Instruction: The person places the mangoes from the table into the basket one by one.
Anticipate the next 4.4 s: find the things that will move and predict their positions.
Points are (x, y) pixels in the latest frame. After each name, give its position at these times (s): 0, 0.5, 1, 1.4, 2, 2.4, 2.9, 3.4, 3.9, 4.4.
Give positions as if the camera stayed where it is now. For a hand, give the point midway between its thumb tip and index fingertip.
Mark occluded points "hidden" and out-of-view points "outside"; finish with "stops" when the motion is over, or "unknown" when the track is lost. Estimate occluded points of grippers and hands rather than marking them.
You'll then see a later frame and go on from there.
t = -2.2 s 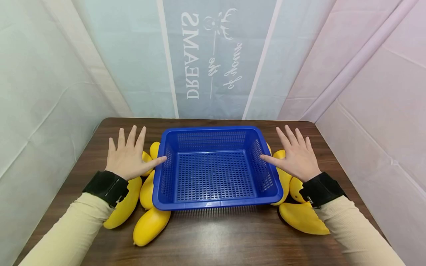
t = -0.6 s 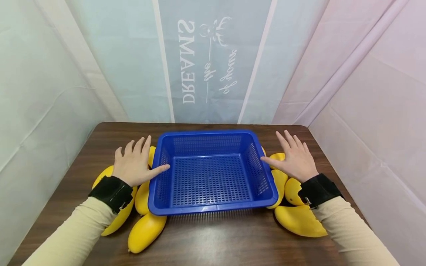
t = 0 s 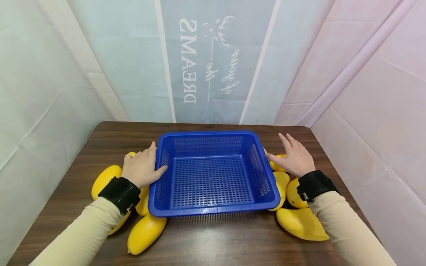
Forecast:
small yellow mango: (266, 153) (266, 153) (266, 153) (265, 151) (264, 149) (266, 149) (268, 146) (275, 138) (267, 130) (243, 133)
right hand: (278, 144) (274, 144) (267, 147) (265, 148) (264, 148) (264, 147) (273, 143) (280, 133) (271, 121) (244, 125)

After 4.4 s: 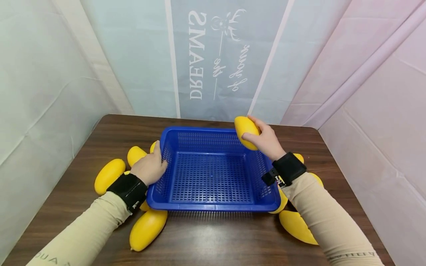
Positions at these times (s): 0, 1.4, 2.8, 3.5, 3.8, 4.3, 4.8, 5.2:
small yellow mango: (248, 132) (221, 147) (213, 149) (190, 152) (190, 154) (186, 157) (186, 160) (186, 161)
right hand: (250, 125) (222, 146) (212, 149) (189, 151) (187, 150) (182, 151) (182, 154) (182, 156)

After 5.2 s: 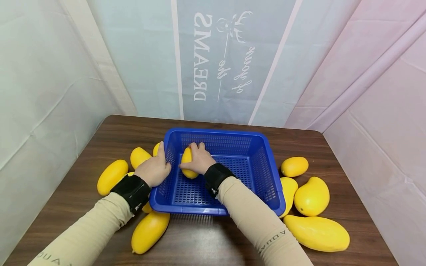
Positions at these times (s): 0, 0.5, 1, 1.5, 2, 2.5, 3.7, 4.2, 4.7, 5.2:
right hand: (186, 157) (187, 158) (187, 158) (186, 157) (187, 154) (190, 152) (222, 147) (236, 145) (256, 141) (274, 139)

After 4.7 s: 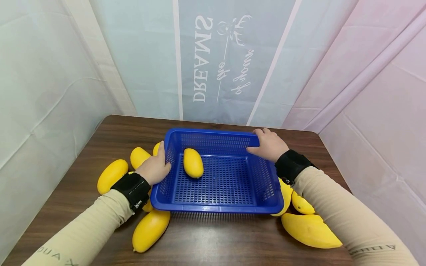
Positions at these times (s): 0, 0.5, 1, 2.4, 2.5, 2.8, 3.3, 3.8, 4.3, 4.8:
small yellow mango: (291, 167) (291, 167) (291, 167) (291, 167) (291, 167) (289, 168) (288, 168) (288, 167) (289, 160) (288, 151)
right hand: (255, 141) (272, 139) (291, 145) (293, 160) (292, 160) (291, 163) (290, 164) (289, 160) (289, 153) (286, 144)

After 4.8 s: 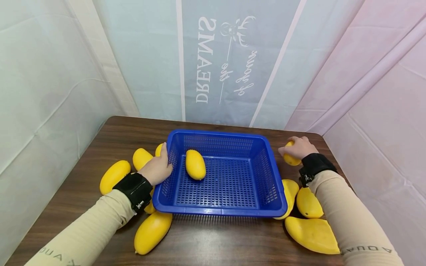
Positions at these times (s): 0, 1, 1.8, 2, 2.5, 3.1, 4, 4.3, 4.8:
small yellow mango: (292, 153) (275, 143) (254, 149) (248, 153) (243, 162) (240, 167) stops
right hand: (289, 146) (271, 135) (248, 142) (242, 146) (236, 156) (233, 163) stops

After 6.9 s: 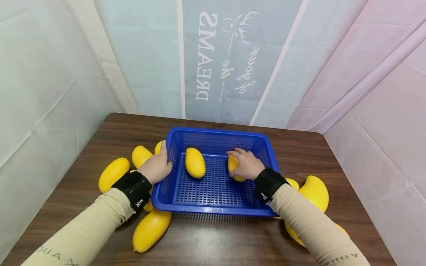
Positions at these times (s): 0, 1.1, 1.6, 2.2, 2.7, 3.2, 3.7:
right hand: (232, 164) (252, 151) (272, 154) (294, 165) (309, 177) (316, 182) (317, 184)

